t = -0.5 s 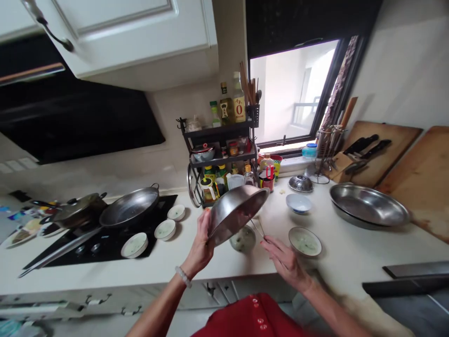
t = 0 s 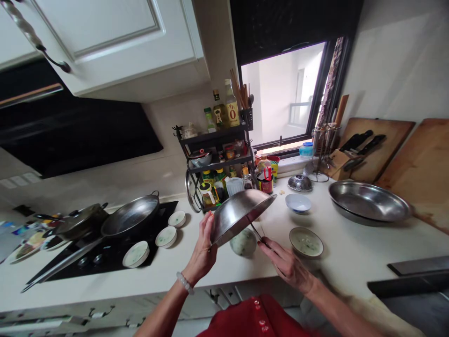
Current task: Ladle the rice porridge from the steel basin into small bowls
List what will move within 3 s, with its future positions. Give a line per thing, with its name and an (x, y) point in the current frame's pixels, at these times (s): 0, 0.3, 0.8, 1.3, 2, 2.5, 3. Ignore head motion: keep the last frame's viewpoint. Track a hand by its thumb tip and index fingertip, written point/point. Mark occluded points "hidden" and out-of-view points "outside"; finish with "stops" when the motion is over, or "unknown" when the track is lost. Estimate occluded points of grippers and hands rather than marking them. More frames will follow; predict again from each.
stainless steel basin: (242, 216) (241, 217) (239, 217) (233, 218) (215, 219) (206, 221) (191, 241)
long steel ladle: (257, 234) (255, 238) (249, 244) (250, 248) (262, 249) (260, 255) (262, 237)
left hand: (210, 244)/(213, 216) (210, 245)/(212, 217) (209, 245)/(210, 218) (205, 246)/(204, 217) (198, 245)/(187, 219) (196, 247)/(188, 229) (184, 271)/(181, 262)
right hand: (275, 254)/(258, 244) (276, 260)/(257, 251) (272, 264)/(254, 260) (273, 266)/(254, 262) (276, 267)/(264, 258) (271, 265)/(259, 259) (276, 240)/(271, 236)

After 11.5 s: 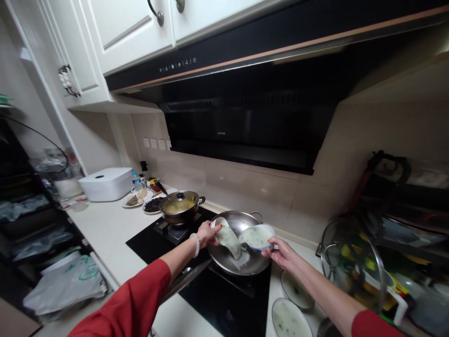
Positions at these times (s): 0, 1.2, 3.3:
small white bowl: (224, 233) (230, 226) outside
blue and white bowl: (257, 238) (251, 226) hidden
left hand: (223, 225)/(217, 224) (231, 244)/(234, 222) outside
right hand: (266, 241)/(269, 237) (259, 239)/(253, 216) unknown

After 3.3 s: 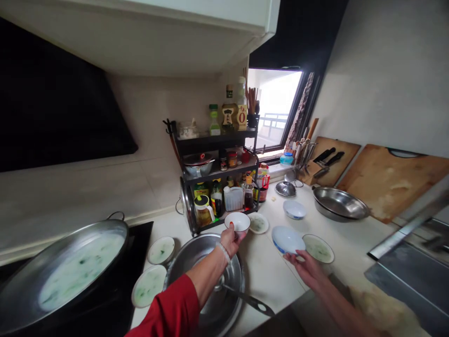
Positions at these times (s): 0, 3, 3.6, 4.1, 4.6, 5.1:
small white bowl: (257, 223) (261, 223) (256, 223) (255, 223) (254, 223) (237, 226)
blue and white bowl: (288, 241) (282, 219) stops
dark-rimmed white bowl: (318, 249) (325, 268) (325, 267) (327, 269) (325, 261) (323, 253)
left hand: (232, 221)/(233, 223) (252, 224)/(250, 222) (247, 224)/(245, 224) (246, 224)/(243, 224) (244, 224)/(243, 225) (226, 226)/(228, 226)
right hand: (292, 251)/(295, 247) (327, 276)/(327, 274) (333, 276)/(337, 278) (335, 281)/(337, 280) unknown

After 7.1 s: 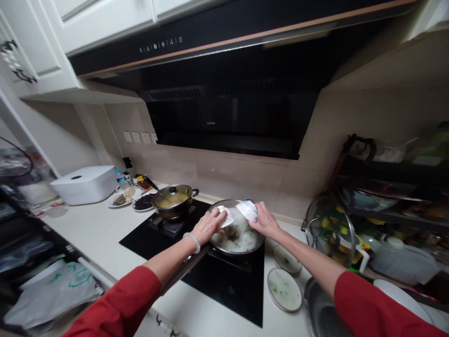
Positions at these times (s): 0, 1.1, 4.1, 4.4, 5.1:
small white bowl: (224, 217) (217, 217) outside stops
dark-rimmed white bowl: (248, 211) (261, 217) outside stops
left hand: (222, 230)/(227, 214) (213, 209)/(214, 215) (299, 326)/outside (261, 313)/(272, 323) (257, 301)/(265, 313)
right hand: (250, 221)/(252, 209) (267, 214)/(270, 219) outside/(433, 330) outside/(293, 279) (295, 320)/(262, 271)

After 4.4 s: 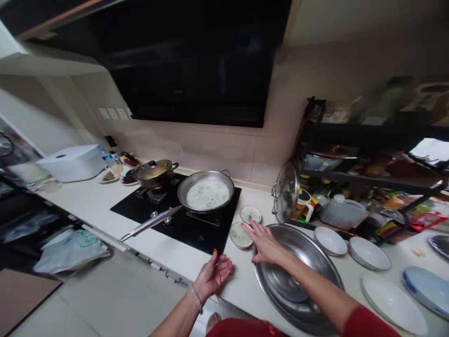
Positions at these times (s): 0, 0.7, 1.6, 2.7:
small white bowl: (241, 235) (236, 237) (219, 222) (195, 183)
left hand: (217, 249)/(225, 256) (217, 243)/(222, 250) (214, 222)/(216, 225) (193, 190)/(191, 184)
right hand: (257, 265)/(244, 226) (242, 253)/(226, 224) (219, 239)/(209, 201) (248, 229)/(251, 204)

